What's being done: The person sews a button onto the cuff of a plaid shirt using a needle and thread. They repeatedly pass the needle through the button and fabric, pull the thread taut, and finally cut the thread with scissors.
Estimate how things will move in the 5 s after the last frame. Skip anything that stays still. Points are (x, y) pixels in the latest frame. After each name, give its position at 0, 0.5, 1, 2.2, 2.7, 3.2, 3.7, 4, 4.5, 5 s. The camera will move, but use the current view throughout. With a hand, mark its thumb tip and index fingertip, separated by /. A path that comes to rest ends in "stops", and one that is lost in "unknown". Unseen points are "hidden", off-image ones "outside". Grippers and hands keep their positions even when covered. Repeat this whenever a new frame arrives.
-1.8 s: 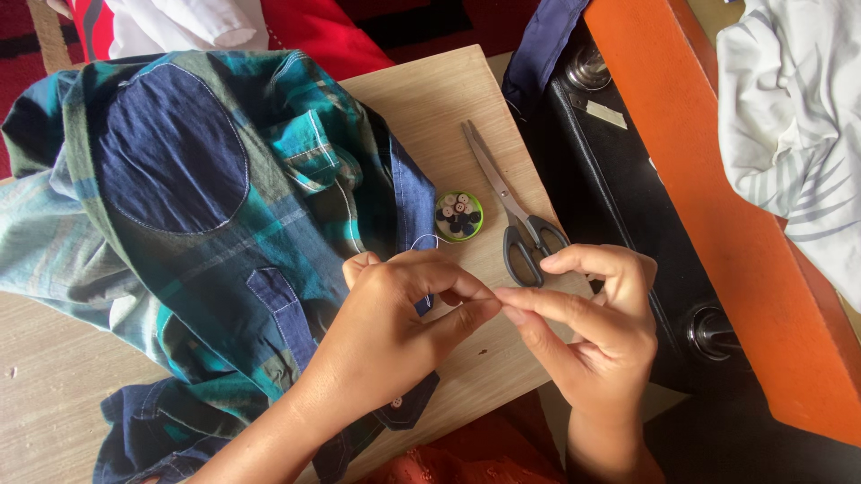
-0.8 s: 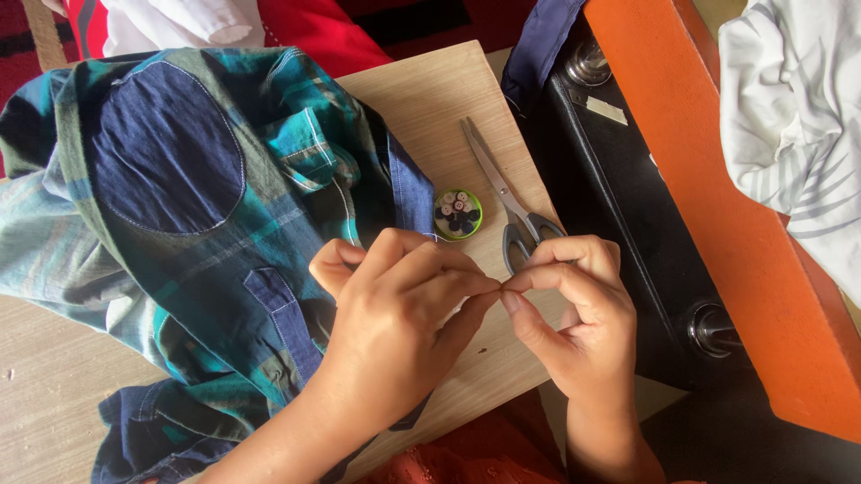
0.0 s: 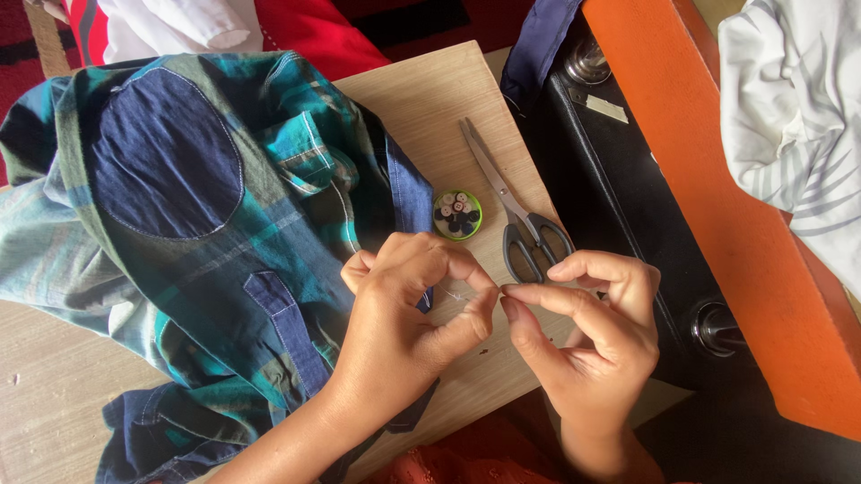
white thread: (451, 262) (431, 246) (430, 245) (430, 244) (489, 262) (321, 326) (316, 300) (282, 313) (367, 334) (397, 282)
left hand: (489, 313)/(479, 299) (502, 300)/(495, 289) (498, 297)/(489, 294) (505, 301)/(494, 293) (465, 274)/(473, 269) (68, 310)/(81, 304) outside outside (338, 349)/(341, 378) (213, 310)/(349, 280)
right hand: (499, 304)/(516, 283) (511, 291)/(528, 281) (526, 288)/(529, 279) (535, 282)/(526, 285) (499, 317)/(463, 246) (483, 314)/(470, 313) (559, 223)/(549, 228) (475, 273)/(471, 274) (456, 310)/(452, 311) (533, 252)/(532, 249)

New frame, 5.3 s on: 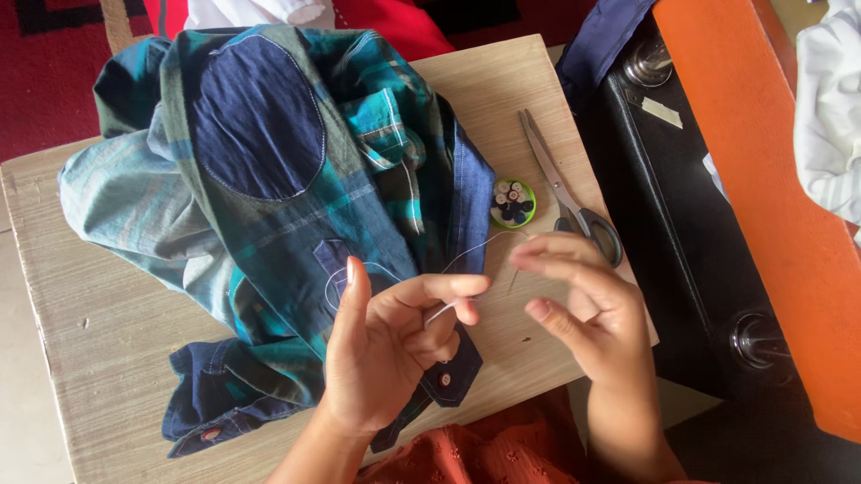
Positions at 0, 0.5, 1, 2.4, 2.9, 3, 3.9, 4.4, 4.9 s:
teal and blue plaid shirt: (282, 218) (282, 218) (282, 218) (294, 236) (293, 227) (290, 227) (284, 223) stops
white thread: (451, 262) (445, 266) (403, 264) stops
left hand: (346, 260)/(476, 281) (372, 265)/(493, 281) (420, 429)/(379, 401) (345, 302)/(338, 276) (334, 281)/(328, 268) (334, 279)/(327, 268) (337, 282)/(339, 271) (344, 287)/(332, 278) (347, 290)/(338, 287)
right hand: (521, 305)/(519, 263) (540, 283)/(539, 276) (540, 316)/(545, 302) (376, 291)/(373, 277) (369, 277)/(365, 264) (368, 277)/(363, 264) (375, 277)/(403, 261) (378, 278)/(402, 256) (381, 271)/(416, 264)

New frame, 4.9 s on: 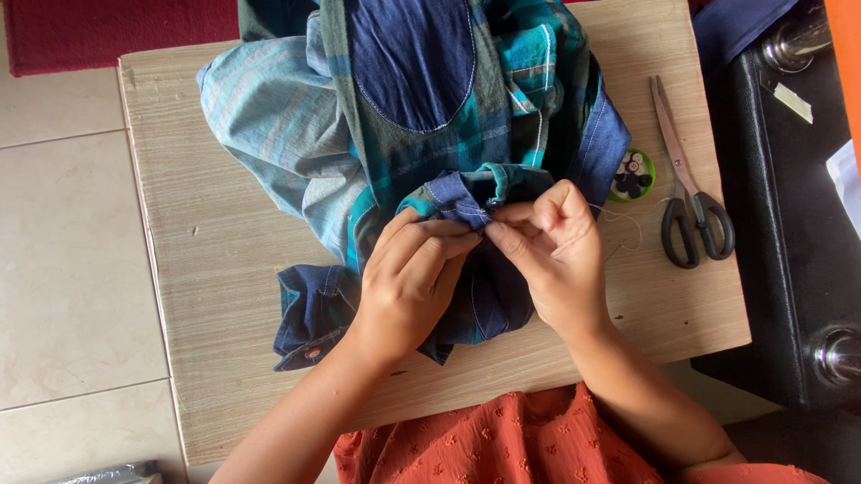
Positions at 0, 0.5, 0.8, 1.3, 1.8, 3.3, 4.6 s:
teal and blue plaid shirt: (414, 161) (410, 166) (410, 162) (409, 163) (408, 159) (405, 201) (454, 176)
left hand: (468, 242)/(468, 237) (461, 237)/(462, 236) (461, 237)/(466, 230) (460, 233)/(463, 235) (464, 237)/(437, 218) (244, 259)/(219, 220) (261, 217)/(297, 194)
right hand: (496, 227)/(539, 224) (486, 242)/(533, 229) (488, 238)/(526, 210) (487, 244)/(517, 219) (511, 278)/(520, 246) (488, 202)/(508, 183) (689, 161)/(724, 40)

